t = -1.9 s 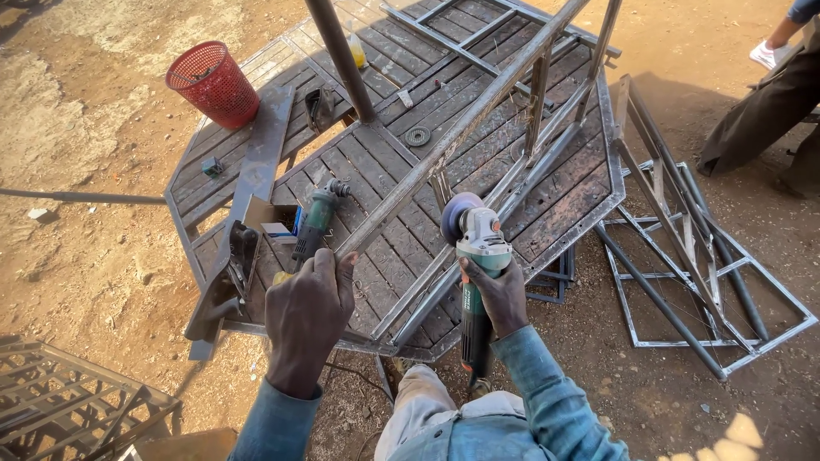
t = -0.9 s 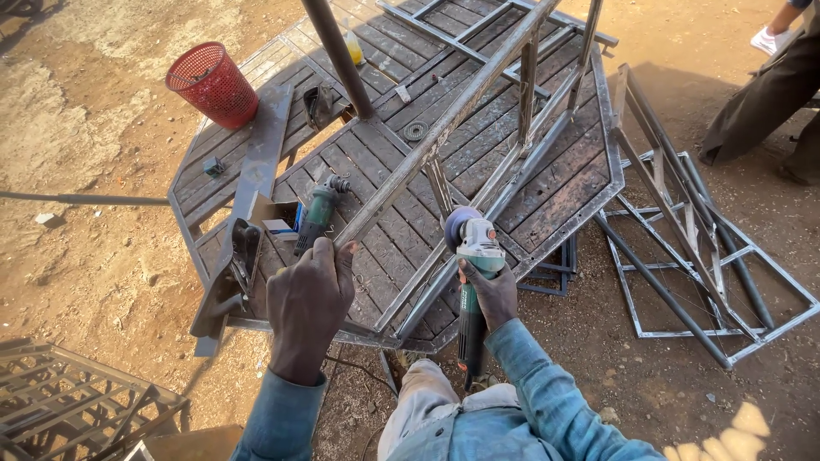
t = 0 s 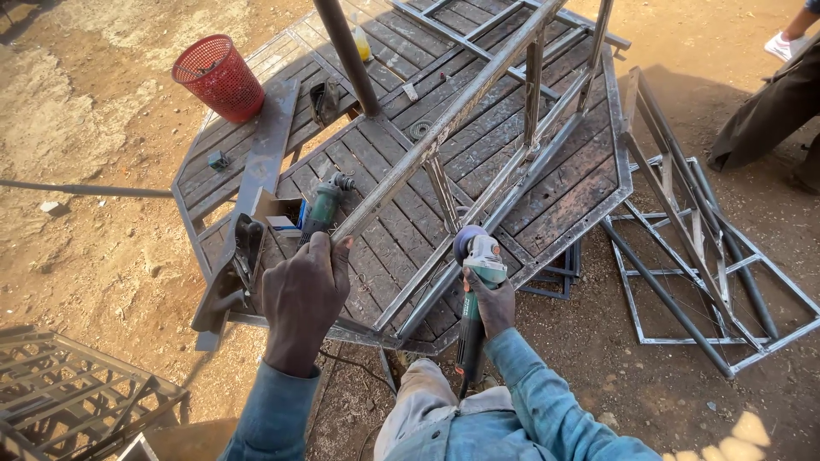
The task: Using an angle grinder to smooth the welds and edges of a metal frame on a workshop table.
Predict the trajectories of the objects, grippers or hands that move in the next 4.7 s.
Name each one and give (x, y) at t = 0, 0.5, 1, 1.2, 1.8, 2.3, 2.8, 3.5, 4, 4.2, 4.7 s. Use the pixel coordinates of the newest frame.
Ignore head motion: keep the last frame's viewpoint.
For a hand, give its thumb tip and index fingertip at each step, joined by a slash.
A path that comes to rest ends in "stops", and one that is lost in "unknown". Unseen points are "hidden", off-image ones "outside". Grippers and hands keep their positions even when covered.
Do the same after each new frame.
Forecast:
green and silver angle grinder with purple disc: (478, 286) (475, 270) (476, 228) (479, 227) (507, 273) (532, 289) (560, 298) (538, 292) (484, 282) (480, 282) (515, 306)
long welded metal frame: (475, 151) (477, 150) (478, 138) (479, 137) (476, 146) (477, 147) (487, 155) (413, 193) (414, 197) (422, 197) (462, 198)
left hand: (348, 240)/(329, 263) (347, 240)/(331, 265) (350, 238)/(332, 261) (352, 237)/(334, 259) (328, 221)/(306, 237) (321, 216)/(299, 227) (336, 235)/(313, 245) (252, 295)/(232, 299) (258, 314)/(234, 319) (262, 317)/(238, 321) (247, 285)/(233, 283)
right hand: (459, 266)/(474, 274) (452, 257)/(470, 260) (443, 218)/(466, 215) (451, 217)/(471, 216) (480, 261)/(501, 257) (507, 280)/(527, 279) (541, 284)/(560, 286) (507, 279)/(530, 277) (451, 285)/(468, 271) (456, 288)/(468, 272) (483, 312)/(497, 297)

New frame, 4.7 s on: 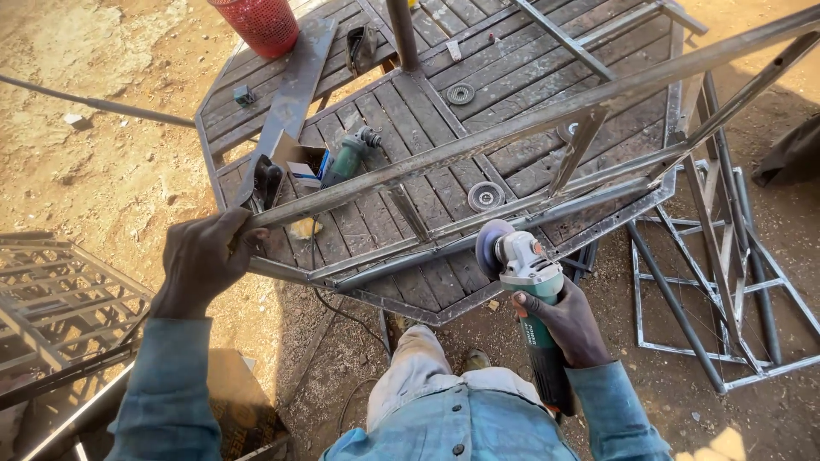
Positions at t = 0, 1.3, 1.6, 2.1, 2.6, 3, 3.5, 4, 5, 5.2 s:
green and silver angle grinder with purple disc: (534, 293) (517, 293) (535, 294) (542, 283) (512, 248) (504, 237) (498, 235) (499, 232) stops
long welded metal frame: (500, 173) (493, 175) (510, 184) (509, 178) (535, 176) (541, 177) (542, 184) (546, 181) stops
left hand: (266, 229)/(251, 224) (309, 161)/(303, 209) (312, 159)/(302, 203) (356, 148)/(337, 186) (349, 123)/(332, 156) (342, 124)/(336, 159) (340, 125)/(332, 159) stops
right hand: (501, 294)/(517, 281) (486, 294)/(502, 284) (504, 291)/(519, 283) (511, 279)/(529, 275) (481, 250)/(496, 235) (481, 233)/(488, 225) (483, 219)/(484, 218) (486, 215)/(486, 218) stops

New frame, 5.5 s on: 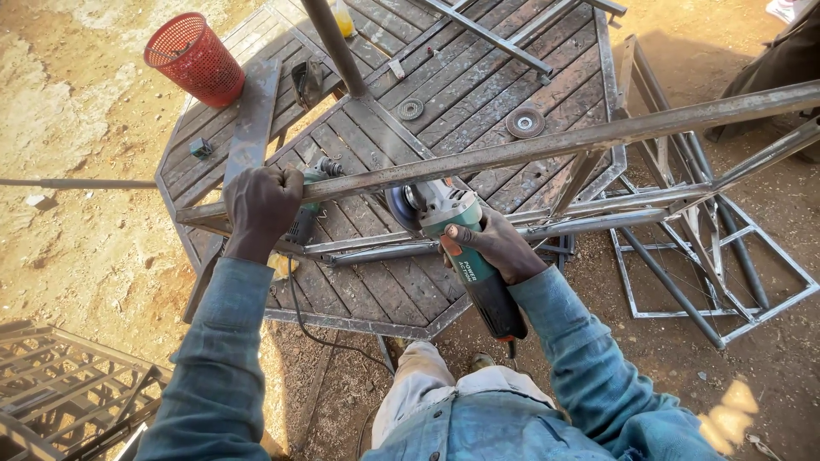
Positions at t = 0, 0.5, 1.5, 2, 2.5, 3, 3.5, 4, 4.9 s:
green and silver angle grinder with purple disc: (457, 234) (461, 234) (465, 241) (468, 247) (468, 254) (468, 259) (466, 256) (464, 261) (453, 245)
long welded metal frame: (497, 179) (498, 180) (499, 184) (500, 189) (498, 190) (498, 194) stops
right hand: (441, 223)/(439, 222) (446, 222)/(444, 223) (447, 239)/(451, 236) (446, 245)/(454, 239) (446, 246)/(455, 245) (441, 251)/(453, 252) (442, 250)/(456, 250) (442, 252)/(459, 252) (431, 258)/(466, 246)

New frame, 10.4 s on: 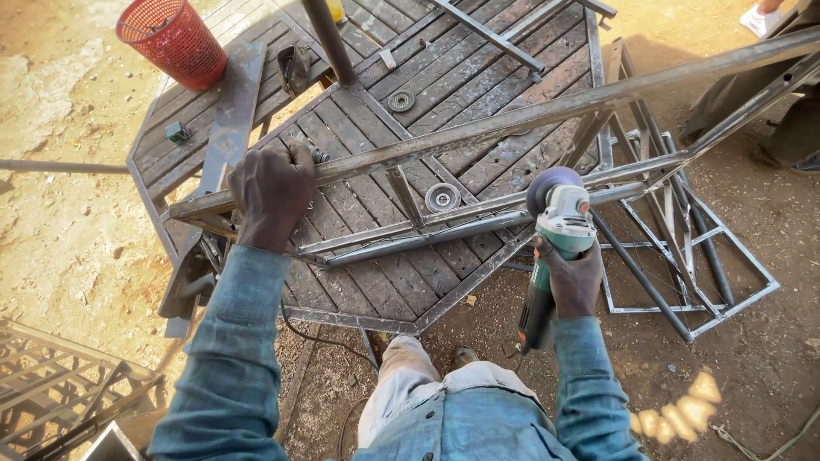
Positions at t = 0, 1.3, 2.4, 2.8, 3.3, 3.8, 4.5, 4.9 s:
green and silver angle grinder with purple disc: (555, 245) (545, 244) (541, 237) (545, 235) (554, 217) (543, 236) (532, 252) (543, 242)
long welded metal frame: (487, 166) (471, 172) stops
left hand: (298, 148)/(292, 174) (321, 214)/(304, 204) (327, 209)/(302, 196) (326, 212)/(304, 199) (328, 212)/(303, 201) (326, 213)/(302, 205) stops
right hand: (524, 229)/(557, 230) (541, 231)/(554, 232) (535, 210)/(542, 219) (537, 208)/(545, 218) (547, 191)/(559, 197) (534, 212)/(544, 221) (523, 223)/(533, 236) (540, 215)/(547, 227)

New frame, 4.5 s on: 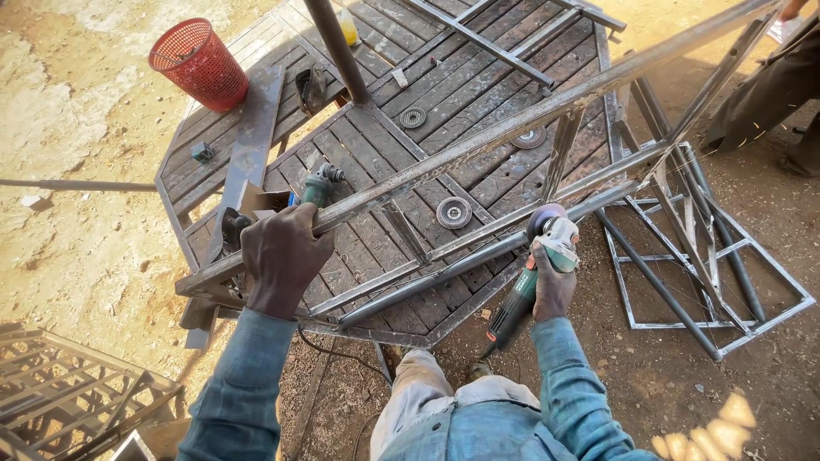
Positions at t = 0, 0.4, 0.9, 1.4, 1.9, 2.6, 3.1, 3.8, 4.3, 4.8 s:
green and silver angle grinder with purple disc: (542, 265) (552, 255) (550, 262) (571, 236) (585, 216) (576, 232) (587, 216) (579, 227) (548, 268) (546, 286)
right hand: (532, 236)/(542, 248) (548, 228)/(556, 240) (544, 237)/(552, 247) (554, 213)/(574, 215) (570, 191)/(595, 190) (558, 205)/(577, 208) (554, 188)/(589, 186) (562, 202)/(582, 199) (543, 242)/(551, 248) (529, 260)/(539, 268)

